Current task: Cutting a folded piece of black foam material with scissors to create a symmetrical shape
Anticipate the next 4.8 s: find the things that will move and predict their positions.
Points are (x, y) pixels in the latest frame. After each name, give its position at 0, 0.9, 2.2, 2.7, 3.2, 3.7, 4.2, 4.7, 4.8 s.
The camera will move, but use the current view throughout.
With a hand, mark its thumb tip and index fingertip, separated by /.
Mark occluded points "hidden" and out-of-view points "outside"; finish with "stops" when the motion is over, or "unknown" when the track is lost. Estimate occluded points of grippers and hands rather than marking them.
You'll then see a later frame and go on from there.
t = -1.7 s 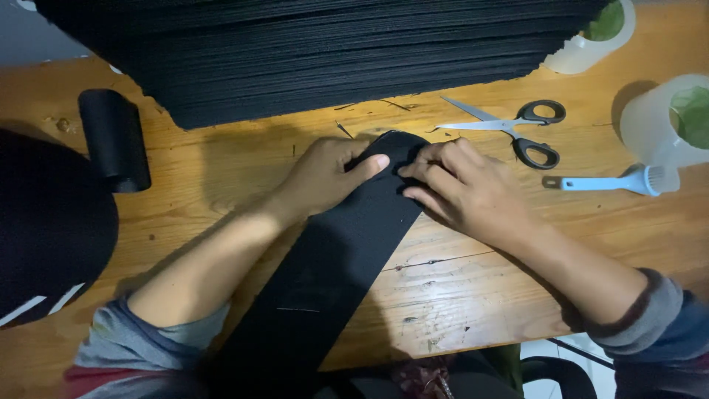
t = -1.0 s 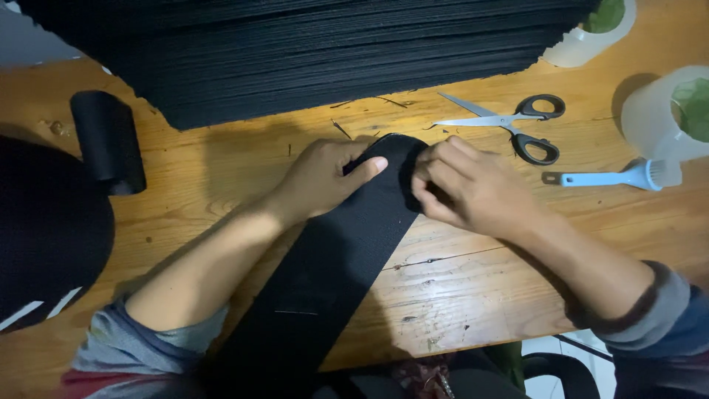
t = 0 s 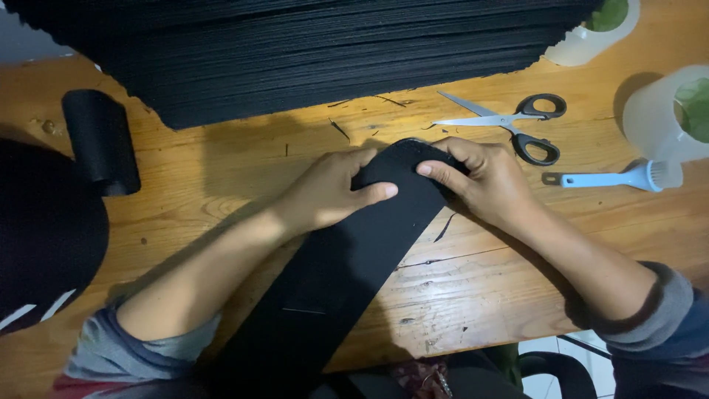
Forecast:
black foam strip with logo: (319, 286) (407, 162) (445, 112) (443, 101) (434, 112) (426, 109) (414, 115) (407, 124) (406, 126)
left hand: (403, 181)/(369, 186) (346, 214)/(356, 171) (249, 153)/(231, 133) (227, 135)/(212, 132) (220, 136)/(209, 131) (210, 125)/(200, 119) (195, 119)/(189, 108) (187, 113)/(185, 95) (195, 120)/(192, 102)
right hand: (422, 166)/(425, 162) (593, 46)/(616, 72) unknown

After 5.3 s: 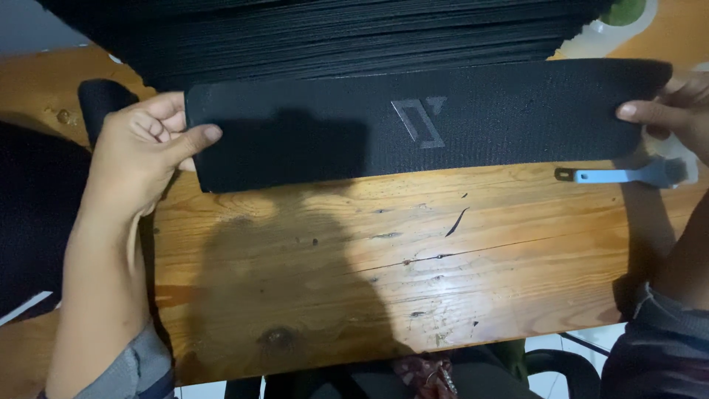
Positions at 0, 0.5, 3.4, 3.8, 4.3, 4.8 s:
black foam strip with logo: (421, 120) (429, 113) (408, 92) (404, 89) (409, 97) (416, 109)
left hand: (219, 131)/(218, 105) (229, 133)/(231, 110) (197, 104)/(166, 131) (193, 104)/(160, 131) (193, 103)/(181, 124) (188, 103)/(193, 103)
right hand: (621, 110)/(637, 114) (629, 104)/(623, 83) (609, 105)/(620, 96) (604, 101)/(618, 108) (618, 101)/(640, 116) (632, 109)/(657, 130)

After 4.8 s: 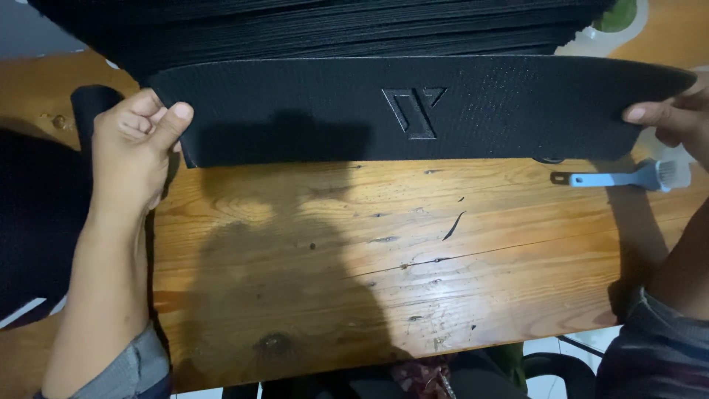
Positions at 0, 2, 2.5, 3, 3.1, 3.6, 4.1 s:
black foam strip with logo: (414, 110) (419, 114) (422, 114) (394, 133) (409, 161) (413, 187) (418, 226)
left hand: (188, 103)/(193, 103) (201, 113)/(198, 99) (196, 100)/(187, 114) (162, 95)/(170, 77) (195, 104)/(198, 74) (218, 109)/(232, 91) (261, 102)/(291, 105)

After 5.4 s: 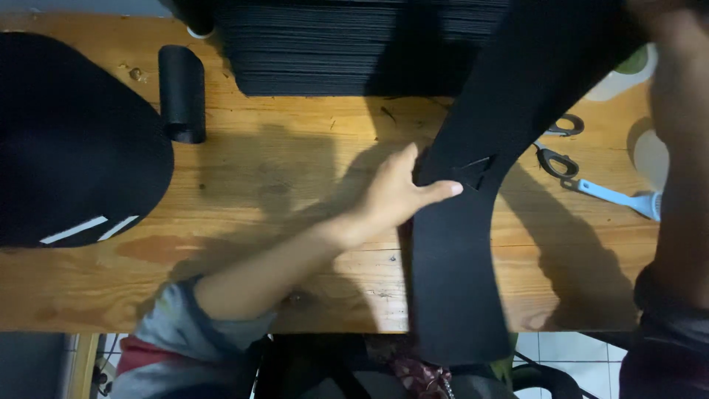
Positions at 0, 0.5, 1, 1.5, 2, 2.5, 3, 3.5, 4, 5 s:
black foam strip with logo: (474, 166) (452, 117) (423, 136) (427, 133) (436, 124) (436, 129) (435, 135) (434, 134) (433, 127) (384, 199)
left hand: (455, 190)/(418, 163) (356, 158)/(346, 132) (316, 132)/(312, 129) (293, 127)/(280, 110) (274, 124)/(225, 135) (262, 126)/(260, 128) (258, 139)/(256, 128) (243, 127)/(246, 137) (242, 122)/(239, 130) (198, 240)/(183, 273)

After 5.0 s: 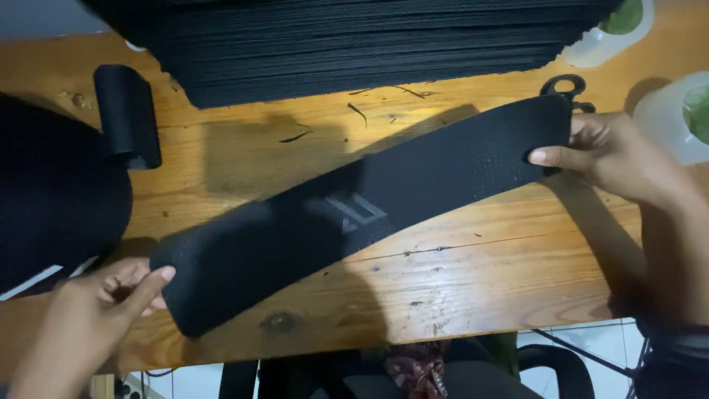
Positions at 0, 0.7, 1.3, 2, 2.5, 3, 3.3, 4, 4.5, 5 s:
black foam strip with logo: (360, 208) (333, 278) (341, 218) (336, 287) (344, 304) (337, 289) (337, 278) (331, 265) (335, 259) (336, 254)
left hand: (166, 274)/(156, 311) (360, 180)/(354, 134) (342, 273)/(331, 158) (300, 350)/(290, 334) (346, 248)/(334, 182) (375, 185)/(350, 210) (369, 184)/(342, 210) (355, 152)/(327, 186) (350, 169)/(333, 192) (352, 163)/(341, 187)
right hand: (532, 156)/(538, 162) (446, 159)/(463, 160) (480, 100)/(522, 91) (439, 158)/(454, 164) (413, 197)/(424, 197) (381, 198)/(405, 192) (403, 194)/(438, 197) (397, 165)/(407, 183) (403, 160)/(406, 171) (406, 166)/(403, 172)

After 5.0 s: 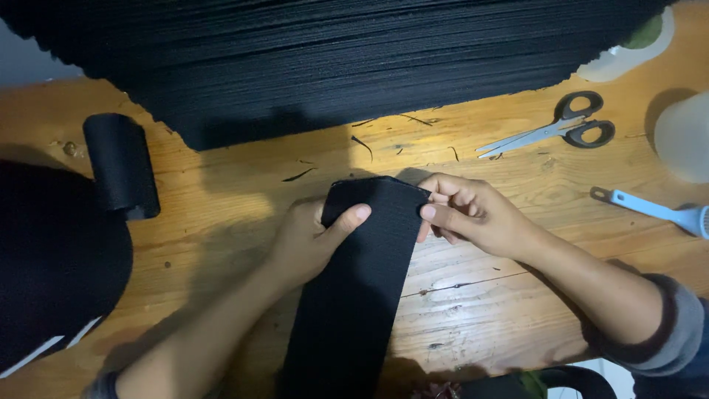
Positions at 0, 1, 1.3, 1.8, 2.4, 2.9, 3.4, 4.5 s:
black-handled scissors: (556, 129) (556, 129) (556, 129) (556, 129) (556, 129) (556, 129) (556, 129) (512, 151)
left hand: (362, 205)/(351, 228) (363, 211)/(349, 234) (369, 212)/(349, 237) (377, 209)/(351, 233) (374, 219)/(352, 245) (375, 220)/(355, 245) (370, 221)/(347, 243) (365, 219)/(329, 237)
right hand: (421, 209)/(416, 214) (420, 199)/(418, 220) (410, 190)/(408, 200) (406, 184)/(412, 204) (408, 183)/(416, 202) (406, 183)/(413, 197) (440, 179)/(436, 158) (550, 141)/(550, 128)

